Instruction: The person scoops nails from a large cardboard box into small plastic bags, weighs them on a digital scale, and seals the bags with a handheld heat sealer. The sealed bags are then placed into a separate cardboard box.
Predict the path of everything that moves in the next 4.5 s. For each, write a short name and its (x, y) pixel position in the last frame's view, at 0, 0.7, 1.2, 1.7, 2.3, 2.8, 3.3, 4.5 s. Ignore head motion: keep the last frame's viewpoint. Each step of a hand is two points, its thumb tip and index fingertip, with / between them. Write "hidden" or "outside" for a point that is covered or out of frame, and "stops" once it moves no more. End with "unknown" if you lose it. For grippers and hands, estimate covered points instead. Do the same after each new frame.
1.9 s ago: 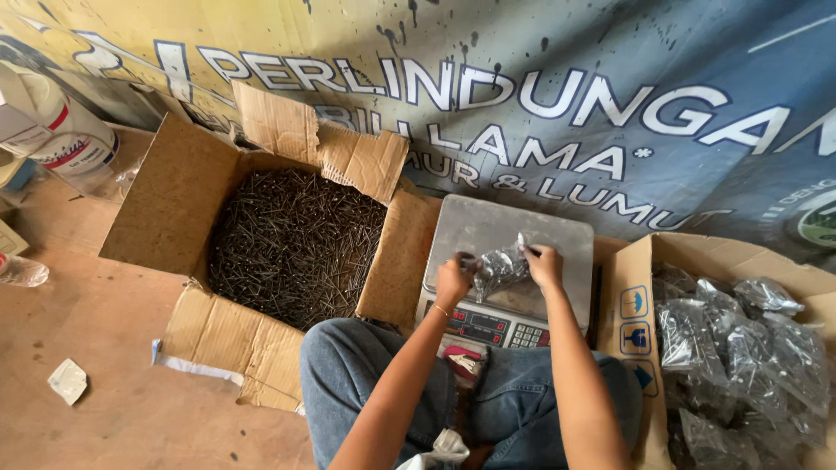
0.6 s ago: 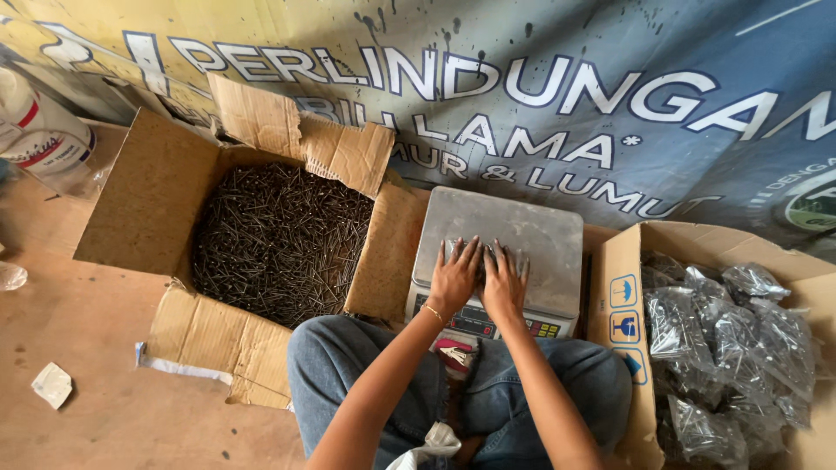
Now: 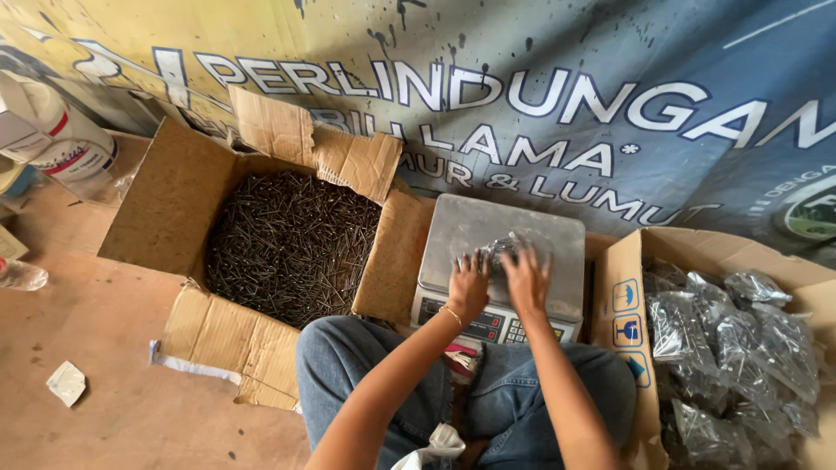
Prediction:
clear plastic bag filled with nails: (500, 256) (502, 297) (575, 327) (698, 453) outside (775, 468) (744, 451) (717, 437)
left hand: (491, 306)/(491, 256) (510, 304)/(503, 287) (570, 354)/(569, 321) outside/(686, 451) outside/(804, 458) (729, 458)/(761, 443) (696, 430)/(751, 439) (665, 459)/(695, 404)
right hand: (506, 266)/(501, 255) (498, 309)/(512, 304) (573, 358)/(597, 341) outside outside (685, 455)/(739, 456) (698, 463)/(732, 453) (715, 437)/(751, 439)

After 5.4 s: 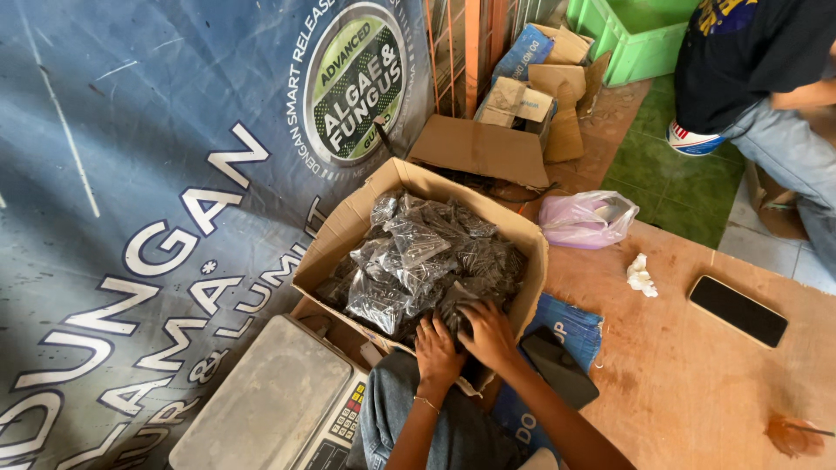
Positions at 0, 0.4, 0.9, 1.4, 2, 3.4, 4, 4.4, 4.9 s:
left hand: (471, 358)/(435, 321) (463, 358)/(448, 321) (459, 335)/(440, 314) (401, 387)/(362, 365) outside outside outside outside outside
right hand: (461, 337)/(458, 311) (460, 326)/(465, 317) (463, 329)/(458, 304) (374, 379)/(377, 360) outside outside outside outside outside

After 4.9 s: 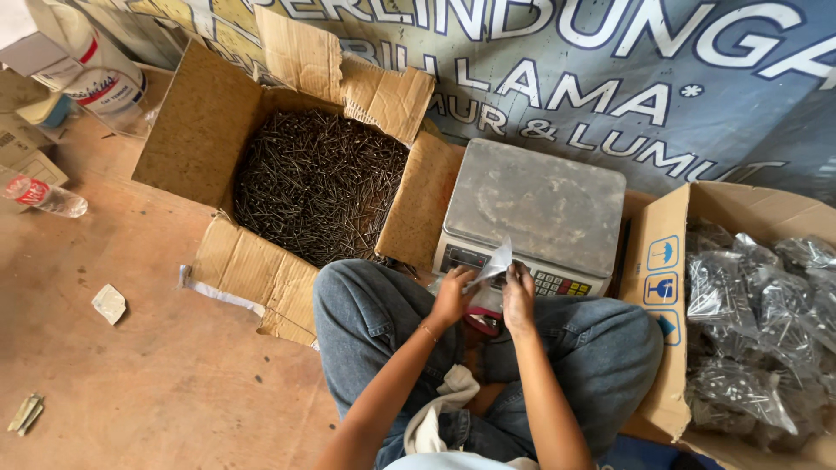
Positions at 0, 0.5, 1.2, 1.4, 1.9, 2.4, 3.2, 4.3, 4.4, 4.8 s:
small clear plastic bag: (492, 265) (447, 260) (337, 272) (320, 239) (298, 187) (336, 195) (321, 198) (306, 195) (291, 193) (284, 195)
left hand: (490, 286)/(487, 279) (430, 265)/(445, 276) (341, 287)/(325, 264) (300, 242)/(298, 230) (300, 183)/(270, 168) (328, 191)/(331, 190) (326, 202)/(308, 187) (300, 201)/(302, 188) (285, 201)/(282, 184) (282, 205)/(274, 186)
right hand: (511, 262)/(507, 259) (434, 337)/(449, 300) (338, 281)/(339, 275) (326, 247)/(323, 241) (312, 183)/(296, 174) (346, 186)/(332, 182) (319, 213)/(328, 189) (326, 186)/(332, 183) (327, 202)/(331, 199) (312, 262)/(289, 233)

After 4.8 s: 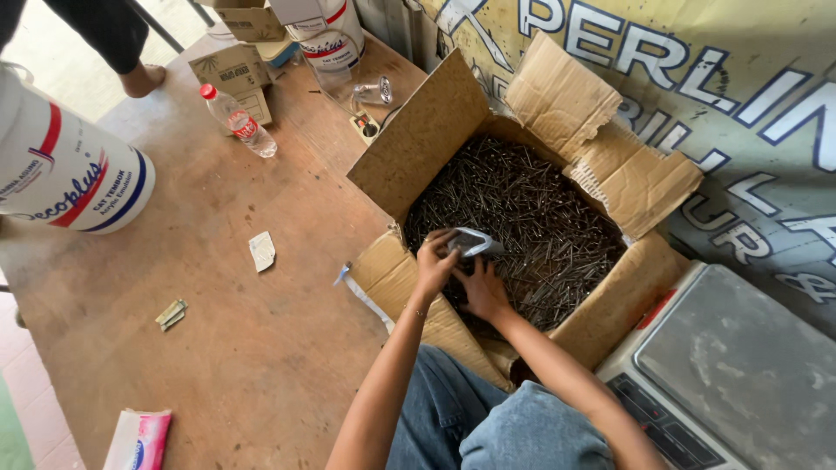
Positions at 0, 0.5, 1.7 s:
small clear plastic bag: (472, 243) (466, 247) (517, 268)
left hand: (465, 252)/(466, 229) (463, 255)/(463, 234) (514, 283)/(518, 258)
right hand: (460, 313)/(449, 272) (463, 301)/(453, 278) (527, 265)/(529, 254)

